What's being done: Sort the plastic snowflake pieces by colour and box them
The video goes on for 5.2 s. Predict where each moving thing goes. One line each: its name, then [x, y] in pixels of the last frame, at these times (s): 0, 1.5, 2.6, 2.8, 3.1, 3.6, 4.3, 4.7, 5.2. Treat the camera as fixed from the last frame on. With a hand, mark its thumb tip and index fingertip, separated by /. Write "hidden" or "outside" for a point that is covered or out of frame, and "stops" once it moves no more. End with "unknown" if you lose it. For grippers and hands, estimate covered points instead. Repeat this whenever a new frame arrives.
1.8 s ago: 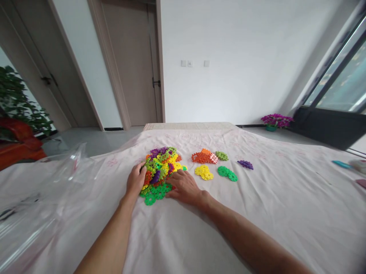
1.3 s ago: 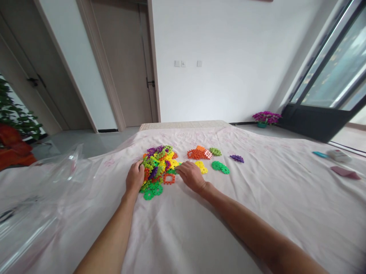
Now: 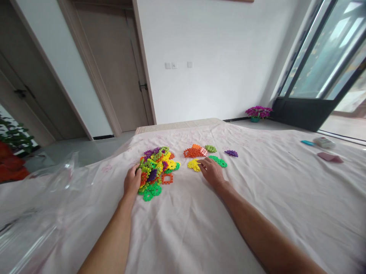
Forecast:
purple gear piece: [152, 177] [152, 177] [151, 177] [152, 176] [189, 152] [230, 152] stops
small purple square piece: [165, 165] [165, 165] [165, 165] [165, 165] [165, 165] [165, 165] [165, 165] [166, 166] [173, 164]
green round snowflake piece: [156, 190] [209, 156] hidden hidden hidden hidden hidden hidden hidden
right hand: [199, 165]/[197, 163] [213, 155]/[211, 158] [155, 181]/[157, 180] [155, 179]/[156, 178] [194, 150]/[194, 152] [234, 151]/[236, 151] [180, 164]/[177, 160] [167, 168]/[167, 168] [177, 168]/[176, 168]

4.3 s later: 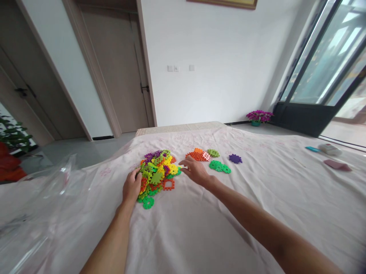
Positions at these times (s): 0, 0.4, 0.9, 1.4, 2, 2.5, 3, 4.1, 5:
small purple square piece: [166, 170] [168, 171] [175, 169] [226, 150] hidden hidden hidden hidden hidden
yellow snowflake piece: hidden hidden hidden [174, 168] [174, 168] [175, 168] [191, 162] hidden hidden
yellow snowflake piece: hidden hidden hidden hidden hidden hidden [175, 167] [195, 167] hidden
right hand: [182, 169]/[179, 165] [168, 173]/[168, 173] [179, 174]/[178, 174] [226, 155]/[227, 154] [216, 157]/[215, 157] [177, 174]/[175, 173] [193, 160]/[191, 161] [192, 166]/[190, 167] [166, 183]/[167, 181]

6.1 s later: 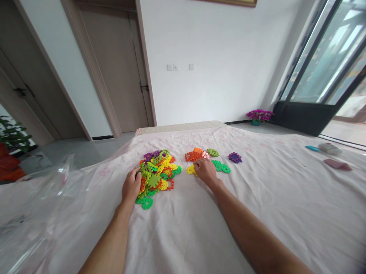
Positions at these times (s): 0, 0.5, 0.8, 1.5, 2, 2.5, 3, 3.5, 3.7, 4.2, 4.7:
orange square frame piece: [169, 184] [170, 185] [173, 185] [195, 154] hidden hidden hidden hidden hidden hidden hidden
lime gear piece: [153, 180] [153, 180] [153, 180] [153, 180] [153, 180] [153, 180] [194, 153] [213, 152] stops
right hand: [198, 165]/[195, 166] [171, 190]/[170, 188] [177, 189]/[176, 188] [198, 151]/[196, 152] [163, 180]/[165, 180] [160, 178]/[162, 180] [198, 154]/[199, 157] [217, 152]/[216, 150] [202, 158]/[199, 156] [171, 179]/[171, 167] [172, 173]/[171, 171]

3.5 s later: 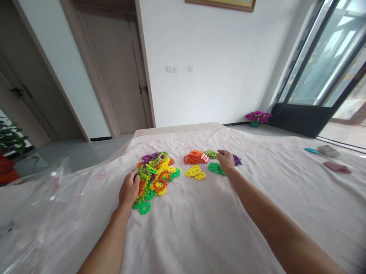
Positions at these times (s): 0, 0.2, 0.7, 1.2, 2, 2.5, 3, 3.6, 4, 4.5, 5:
orange ring piece: [164, 177] [164, 177] [164, 177] [166, 176] [193, 154] [185, 152] stops
orange toothed square piece: [158, 186] [158, 186] [158, 186] [158, 186] [158, 186] [159, 192] [169, 175] [191, 156] hidden hidden hidden
yellow round snowflake piece: hidden hidden hidden hidden [162, 174] [162, 174] [162, 174] [162, 174] [162, 174] [162, 174] [188, 162]
right hand: [216, 154]/[216, 152] [201, 160]/[198, 158] [169, 182]/[170, 169] [170, 176]/[169, 173] [199, 154]/[199, 149] [164, 186]/[168, 185] [173, 174]/[175, 174] [197, 156]/[193, 152] [175, 174]/[173, 170] [173, 171]/[174, 172] [192, 158]/[191, 163]

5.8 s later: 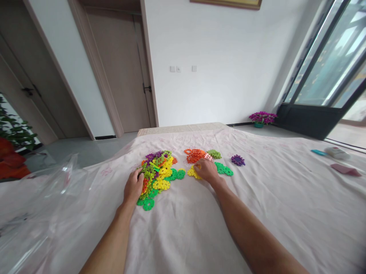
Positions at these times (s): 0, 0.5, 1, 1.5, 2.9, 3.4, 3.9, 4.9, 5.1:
green round snowflake piece: [181, 174] [181, 174] [186, 166] [217, 164] [220, 167] stops
small yellow snowflake piece: hidden hidden [182, 172] [182, 172] [182, 171] [191, 168] hidden hidden hidden
yellow round snowflake piece: [164, 185] [164, 185] [164, 185] [164, 185] [164, 185] [164, 185] [164, 184] [191, 171] hidden
right hand: [196, 166]/[195, 167] [179, 178]/[180, 171] [185, 168]/[186, 167] [219, 162]/[217, 160] [183, 171]/[182, 172] [190, 167]/[187, 165] [165, 191]/[166, 186] [192, 170]/[193, 172] [192, 170]/[194, 170]

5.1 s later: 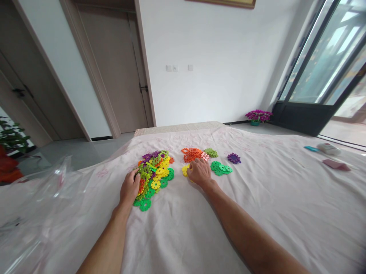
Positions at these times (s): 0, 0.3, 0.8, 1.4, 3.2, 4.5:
lime square snowflake piece: hidden hidden hidden [161, 174] [216, 150] [215, 152]
left hand: [138, 174]/[139, 168] [139, 174]/[140, 168] [160, 178]/[162, 169] [138, 176]/[138, 172] stops
right hand: [189, 169]/[191, 169] [187, 168]/[187, 168] [184, 169]/[183, 171] [178, 174]/[176, 173] [220, 152]/[220, 148] [172, 184]/[167, 176]

